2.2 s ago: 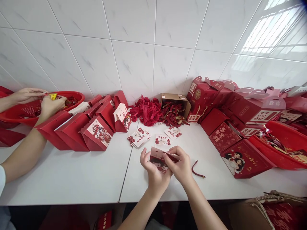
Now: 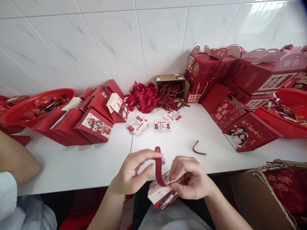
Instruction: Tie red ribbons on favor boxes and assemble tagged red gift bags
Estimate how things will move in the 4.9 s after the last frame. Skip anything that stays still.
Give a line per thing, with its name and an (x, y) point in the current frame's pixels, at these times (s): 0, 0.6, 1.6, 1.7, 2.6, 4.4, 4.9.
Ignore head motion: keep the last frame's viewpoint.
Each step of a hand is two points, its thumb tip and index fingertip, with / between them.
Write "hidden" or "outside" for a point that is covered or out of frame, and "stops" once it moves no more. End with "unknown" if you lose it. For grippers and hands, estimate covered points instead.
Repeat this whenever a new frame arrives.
red favor box with cream flap and couple picture: (164, 191) (169, 197) (169, 195) (167, 189) (169, 185) hidden hidden
dark red ribbon strap: (159, 170) (160, 179) (169, 196) (167, 194) (159, 195) hidden hidden
left hand: (154, 164)/(163, 157) (168, 176)/(168, 172) (160, 188)/(175, 186) (156, 187)/(171, 185) (169, 200)/(175, 186) unknown
right hand: (171, 186)/(176, 184) (170, 183)/(176, 182) (174, 189)/(184, 182) (174, 187)/(185, 182) (171, 195)/(184, 192) unknown

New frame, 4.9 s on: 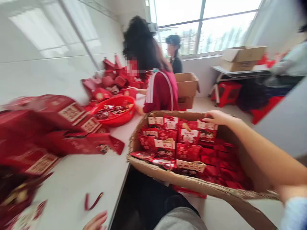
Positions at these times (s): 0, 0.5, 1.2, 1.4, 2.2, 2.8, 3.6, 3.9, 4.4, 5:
dark red ribbon strap: (91, 204) (91, 204) (91, 204) (91, 204) outside outside outside outside outside outside
right hand: (201, 118)/(205, 119) (84, 201)/(86, 187) (59, 208)/(64, 207) (72, 184)/(74, 183) outside unknown

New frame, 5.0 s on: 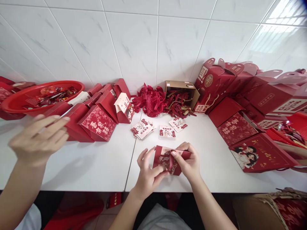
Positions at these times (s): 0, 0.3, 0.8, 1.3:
scalloped red favor box with illustrated cream panel: (170, 161) (173, 174) (182, 182) (184, 182)
dark red ribbon strap: (171, 163) (146, 174) (166, 183) (167, 191)
left hand: (164, 170)/(164, 170) (147, 175)/(153, 176) (163, 185)/(174, 180) (167, 187)/(176, 185)
right hand: (173, 151)/(179, 154) (173, 177)/(183, 177) (177, 196)/(188, 197) (178, 194)/(189, 196)

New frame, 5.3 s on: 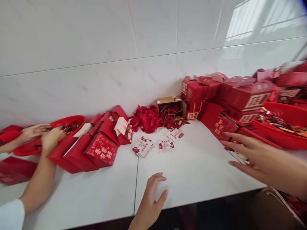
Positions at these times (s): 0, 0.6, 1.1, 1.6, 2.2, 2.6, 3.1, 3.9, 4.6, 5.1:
red floral favor box with gold lettering: (102, 150) (98, 152) (122, 163) (162, 173) (162, 169) (162, 169) (162, 169) (162, 169) (162, 169) (161, 174)
dark red ribbon strap: hidden hidden hidden hidden (198, 133) (194, 158) (201, 164) (187, 170) (196, 179) (169, 163)
left hand: (165, 190)/(167, 181) (101, 158)/(86, 157) (115, 165)/(113, 162) (154, 169)/(153, 165) (169, 174)/(174, 170) (179, 176)/(181, 176) (176, 174)/(179, 173) (171, 189)/(178, 192) (155, 175)/(146, 165) (157, 168)/(157, 163)
right hand: (213, 159)/(205, 142) (144, 181)/(133, 177) (168, 137)/(168, 134) (182, 121)/(183, 119) (199, 145)/(194, 145) (192, 175)/(187, 172) (186, 177)/(184, 176) (182, 192)/(181, 191) (178, 185)/(177, 188) (167, 170)/(161, 171)

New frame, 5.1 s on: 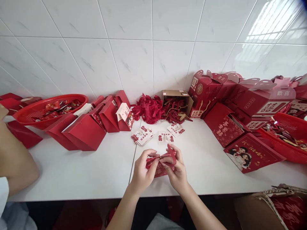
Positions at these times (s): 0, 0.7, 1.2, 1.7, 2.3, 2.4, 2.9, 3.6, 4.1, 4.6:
red floral favor box with gold lettering: (161, 165) (159, 167) (165, 174) (175, 185) (178, 186) (179, 186) (182, 178) (176, 173) (179, 172) (175, 177)
dark red ribbon strap: (169, 155) (172, 158) (173, 151) (180, 168) (184, 170) (184, 170) (187, 173) (181, 180) (188, 189) (187, 185)
left hand: (156, 158)/(156, 153) (156, 160)/(155, 155) (155, 161)/(161, 156) (174, 170)/(180, 173) (176, 174)/(180, 173) (175, 175)/(181, 174) (176, 187)/(186, 175) (171, 178)/(178, 177) (177, 193)/(182, 186) (168, 183)/(172, 178)
right hand: (165, 162)/(160, 161) (165, 163)/(161, 162) (167, 164)/(172, 160) (178, 179)/(183, 173) (181, 180)/(186, 175) (182, 181)/(186, 175) (183, 180)/(189, 177) (180, 181)/(185, 183) (185, 182)/(190, 185) (184, 185)/(174, 177)

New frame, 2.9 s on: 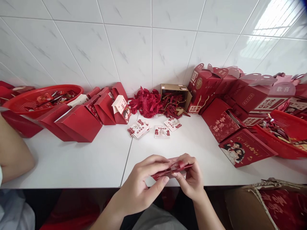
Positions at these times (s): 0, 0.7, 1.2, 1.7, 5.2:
red floral favor box with gold lettering: (172, 169) (167, 165) (170, 164) (165, 169) hidden
dark red ribbon strap: (178, 165) (172, 171) (178, 180) (178, 176) hidden
left hand: (166, 178)/(177, 166) (163, 169)/(169, 169) (167, 184)/(172, 177) (160, 174)/(163, 169) (121, 129)/(119, 125)
right hand: (174, 171)/(180, 169) (171, 173)/(176, 174) (176, 174)/(180, 176) (175, 177)/(166, 168) (173, 131)/(171, 128)

